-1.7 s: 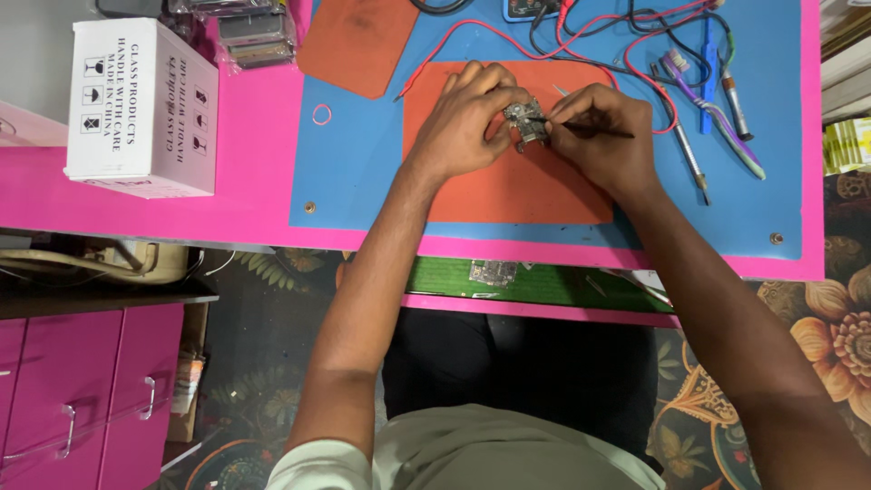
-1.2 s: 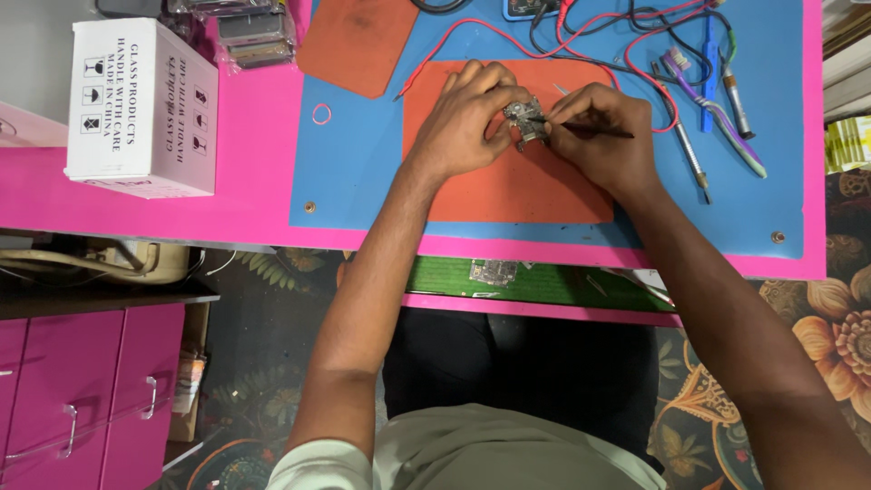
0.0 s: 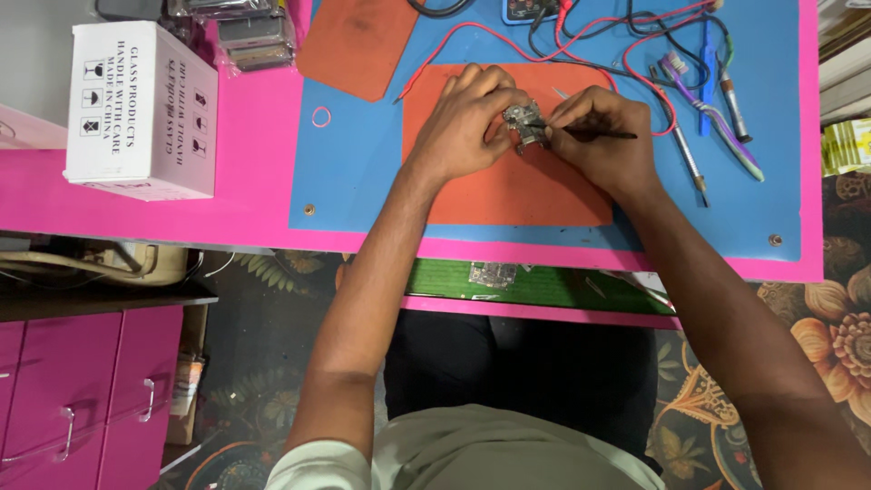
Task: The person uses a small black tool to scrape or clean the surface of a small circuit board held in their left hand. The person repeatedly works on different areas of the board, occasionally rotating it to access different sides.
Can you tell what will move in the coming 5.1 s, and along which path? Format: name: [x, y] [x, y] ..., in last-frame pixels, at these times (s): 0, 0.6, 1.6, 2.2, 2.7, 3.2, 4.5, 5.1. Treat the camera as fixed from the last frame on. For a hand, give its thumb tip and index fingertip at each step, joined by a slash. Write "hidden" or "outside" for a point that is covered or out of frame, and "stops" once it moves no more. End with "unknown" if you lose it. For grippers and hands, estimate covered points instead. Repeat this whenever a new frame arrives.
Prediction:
left hand: [507, 138]/[525, 106] [505, 138]/[523, 106] [511, 136]/[523, 107] [520, 160]/[536, 89] [498, 143]/[531, 99] [499, 142]/[527, 112] stops

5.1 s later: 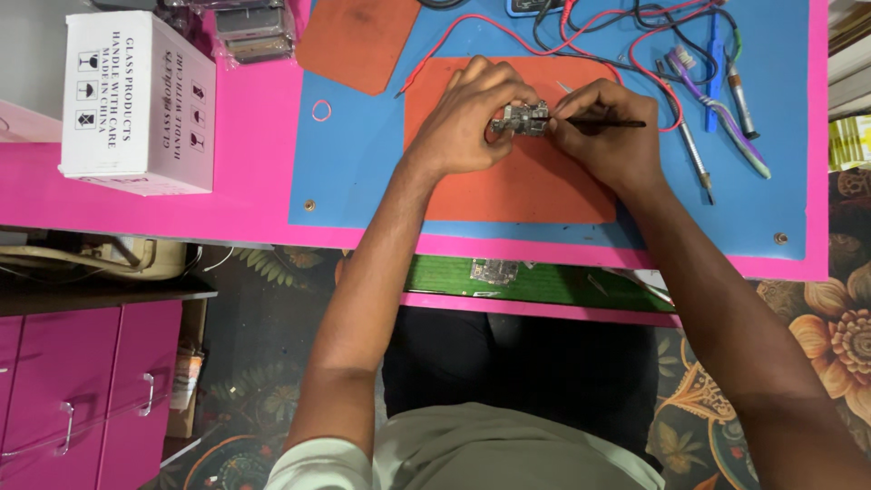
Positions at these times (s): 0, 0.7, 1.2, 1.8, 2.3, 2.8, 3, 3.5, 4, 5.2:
small circuit board: [524, 118] [523, 117] [524, 115] [521, 114] [518, 115] [491, 58] [499, 65] [472, 48] [457, 41] [475, 56]
black tweezers: [591, 122] [592, 118] [585, 125] [611, 92] [624, 83] [633, 82] [619, 87] [584, 101] [608, 83] [562, 135]
left hand: [499, 137]/[527, 106] [500, 135]/[530, 96] [525, 133]/[528, 113] [507, 104]/[500, 105] [496, 136]/[509, 95] [474, 69]/[482, 60] [483, 77]/[493, 65] [459, 66]/[461, 23] [447, 62]/[445, 16] [456, 71]/[465, 32]
right hand: [550, 126]/[564, 115] [552, 123]/[564, 112] [551, 136]/[556, 127] [581, 98]/[593, 89] [595, 82]/[606, 76] [605, 78]/[615, 69] [590, 85]/[602, 78] [576, 100]/[567, 87] [592, 72]/[606, 58] [550, 142]/[544, 131]

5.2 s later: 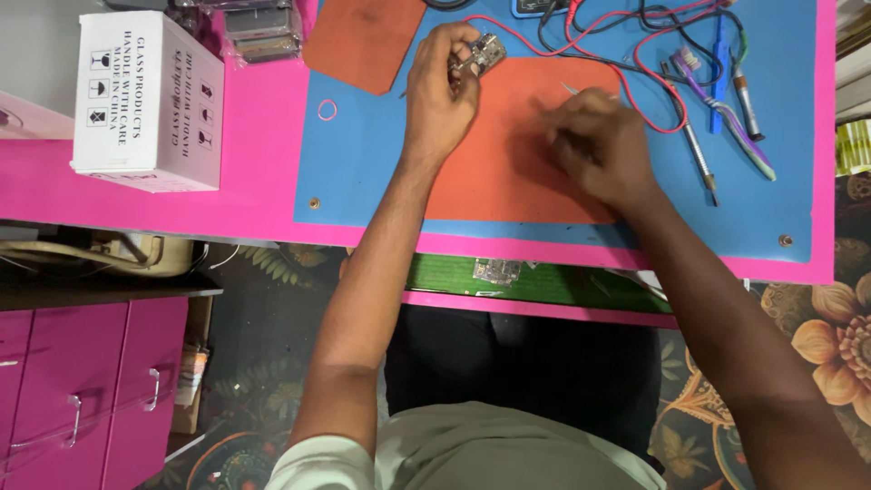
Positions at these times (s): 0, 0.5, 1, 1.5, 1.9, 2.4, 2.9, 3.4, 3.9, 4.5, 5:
black tweezers: [568, 135] [581, 114] [550, 148] [568, 129] [564, 136] [559, 154] [577, 125] [552, 135] [581, 114] [565, 124] [582, 115]
right hand: [556, 142]/[550, 131] [568, 114]/[557, 96] [546, 161]/[528, 143] [560, 134]/[545, 113] [556, 149]/[539, 132] [552, 166]/[540, 158] [568, 136]/[552, 124] [543, 145]/[546, 134] [559, 119]/[549, 103] [555, 125]/[544, 116] [563, 113]/[553, 91]

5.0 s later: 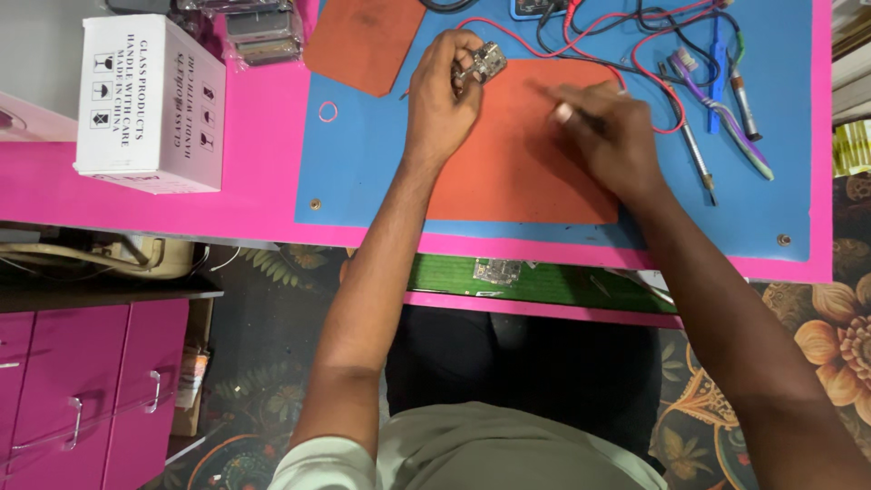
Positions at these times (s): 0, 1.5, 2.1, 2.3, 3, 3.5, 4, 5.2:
small circuit board: [485, 63] [513, 110] [521, 106] [522, 113] [525, 109] [527, 108] [529, 107] [530, 117]
black tweezers: [581, 114] [620, 97] [618, 70] [608, 93] [584, 113] [583, 114] [589, 111] [600, 100]
left hand: [463, 79]/[475, 44] [496, 137]/[530, 78] [504, 131]/[516, 89] [504, 130]/[520, 94] [512, 127]/[525, 90] [511, 127]/[528, 90] [506, 134]/[527, 82] [509, 143]/[527, 97]
right hand: [562, 112]/[552, 91] [626, 82]/[593, 73] [585, 87]/[583, 90] [570, 105]/[577, 91] [553, 123]/[549, 108] [553, 121]/[551, 108] [556, 118]/[554, 107] [565, 112]/[577, 98]

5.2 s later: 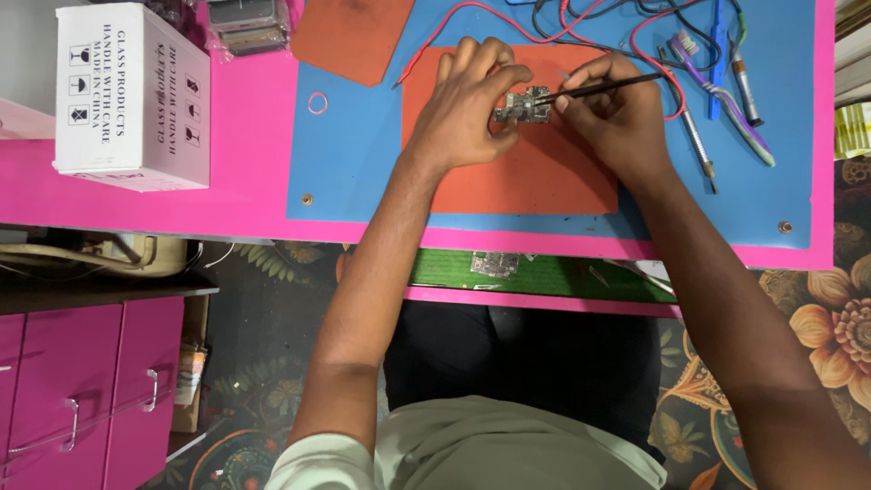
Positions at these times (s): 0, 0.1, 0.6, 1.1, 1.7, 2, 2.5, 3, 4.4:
black tweezers: [599, 87] [598, 89] [592, 94] [585, 98] [586, 98] [593, 90] stops
left hand: [505, 133]/[523, 85] [503, 128]/[526, 86] [494, 120]/[528, 74] [496, 121]/[527, 77] [495, 125]/[525, 86] [496, 125]/[525, 80] [493, 123]/[523, 81] [497, 106]/[513, 72] [491, 117]/[517, 79]

